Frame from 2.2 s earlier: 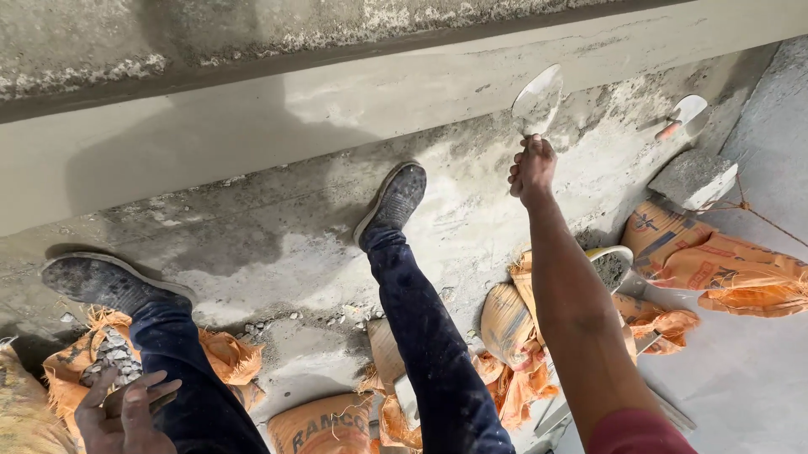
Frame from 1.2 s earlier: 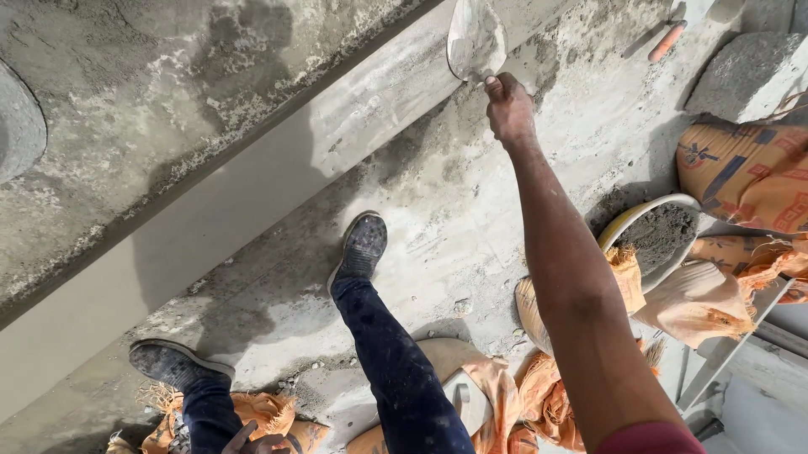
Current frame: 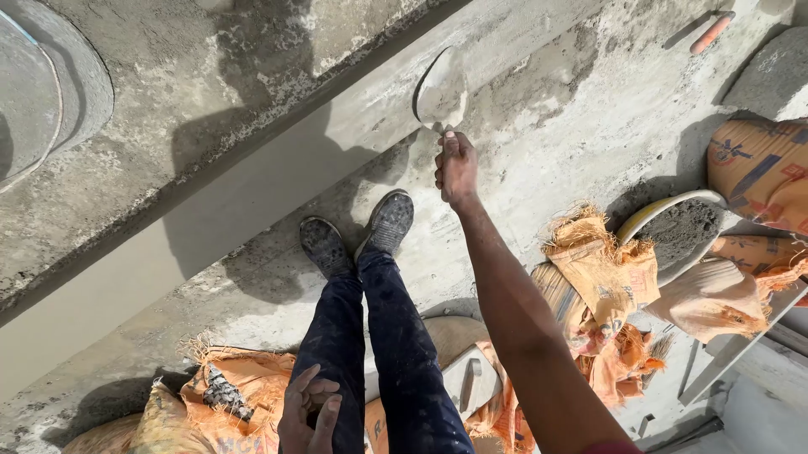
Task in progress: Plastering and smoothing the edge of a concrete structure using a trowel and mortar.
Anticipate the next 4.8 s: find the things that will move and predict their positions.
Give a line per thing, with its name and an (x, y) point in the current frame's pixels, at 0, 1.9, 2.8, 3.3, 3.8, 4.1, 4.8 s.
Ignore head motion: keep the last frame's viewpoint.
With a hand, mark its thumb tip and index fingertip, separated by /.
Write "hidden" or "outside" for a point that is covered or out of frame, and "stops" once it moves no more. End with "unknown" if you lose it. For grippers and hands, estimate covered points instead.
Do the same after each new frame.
mortar-covered steel trowel: (442, 97) outside (507, 57) outside outside outside outside
left hand: (335, 392)/(316, 371) (562, 258)/(557, 257) (621, 243)/(581, 234) (573, 260)/(537, 257) (547, 146)/(515, 142) (534, 128)/(501, 127) (555, 112)/(524, 115)
right hand: (450, 136)/(438, 142) outside (542, 78)/(538, 84) outside outside outside outside

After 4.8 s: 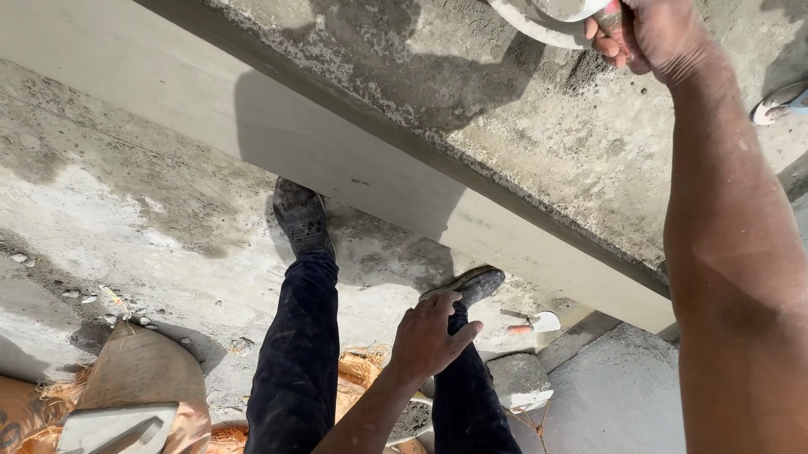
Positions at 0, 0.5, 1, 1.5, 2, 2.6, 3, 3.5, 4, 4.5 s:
mortar-covered steel trowel: (578, 6) (440, 238) (474, 259) (598, 313) (561, 280) (305, 170) (274, 177) (440, 246) (168, 177) (476, 237)
left hand: (479, 326)/(454, 296) (461, 391)/(439, 360) (453, 392)/(435, 361) (448, 388)/(433, 358) (452, 394)/(438, 362) (450, 427)/(440, 390) (452, 406)/(448, 372) (433, 437)/(431, 409) (460, 410)/(451, 378) (455, 409)/(449, 380)
right hand: outside/(592, 29) (425, 275)/(426, 271) (466, 294)/(455, 309) (581, 327)/(566, 331) (550, 302)/(536, 310) (294, 209)/(283, 217) (270, 222)/(284, 230) (424, 267)/(411, 277) (182, 212)/(197, 215) (462, 266)/(457, 271)

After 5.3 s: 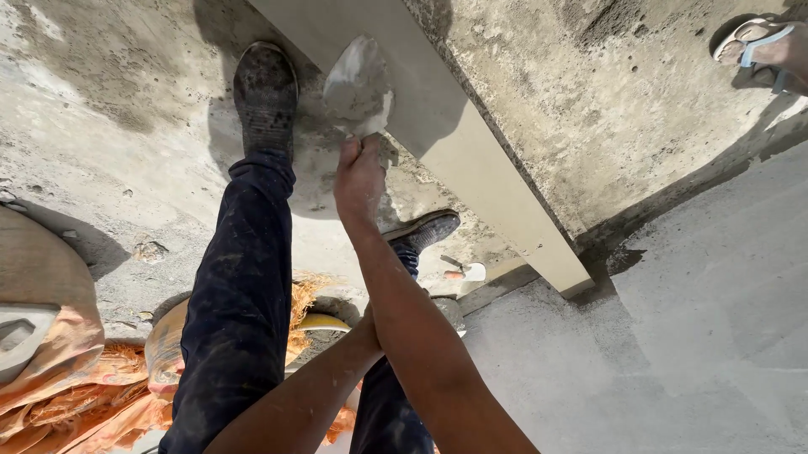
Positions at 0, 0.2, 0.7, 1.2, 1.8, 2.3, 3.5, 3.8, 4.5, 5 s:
mortar-covered steel trowel: (359, 93) (477, 197) (413, 148) (537, 264) (496, 222) (447, 211) (559, 290) (543, 262) (555, 294) (519, 263)
left hand: (419, 314)/(418, 286) (420, 342)/(415, 310) (393, 328)/(390, 302) (406, 348)/(395, 330) (445, 375)/(440, 357) (412, 377)/(408, 363) (426, 363)/(419, 350) stops
right hand: (351, 134)/(356, 146) (462, 217)/(453, 219) (408, 187)/(407, 188) (530, 282)/(521, 286) (480, 236)/(471, 241) (432, 250)/(435, 240) (551, 305)/(543, 299) (532, 280)/(520, 274) (547, 307)/(539, 301) (515, 288)/(507, 277)

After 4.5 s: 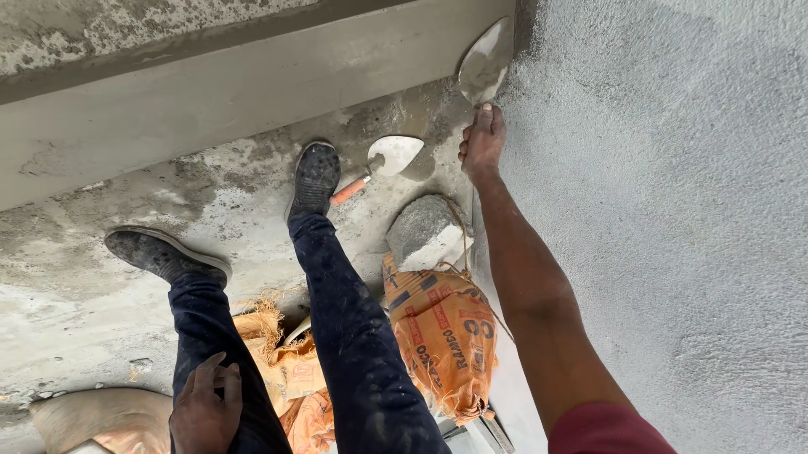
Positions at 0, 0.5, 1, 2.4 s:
mortar-covered steel trowel: (485, 68) (291, 129) (463, 70) (244, 132)
left hand: (233, 368)/(218, 355) (240, 367)/(224, 353) (219, 380)/(203, 366) outside/(30, 449)
right hand: (487, 103)/(473, 106) (324, 165)/(327, 153) (468, 112)/(451, 117) (264, 160)/(260, 175)

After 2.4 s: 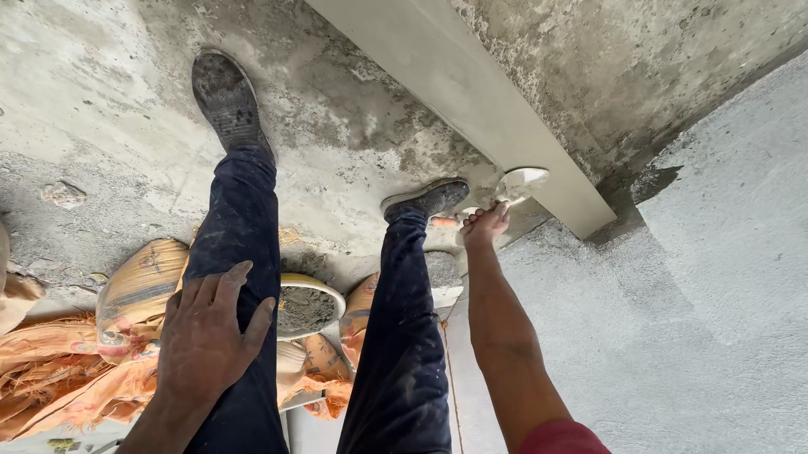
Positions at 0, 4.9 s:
mortar-covered steel trowel: (519, 185) (310, 195)
left hand: (270, 305)/(242, 263) (39, 413)/(62, 389)
right hand: (508, 204)/(490, 205) (294, 212)/(320, 229)

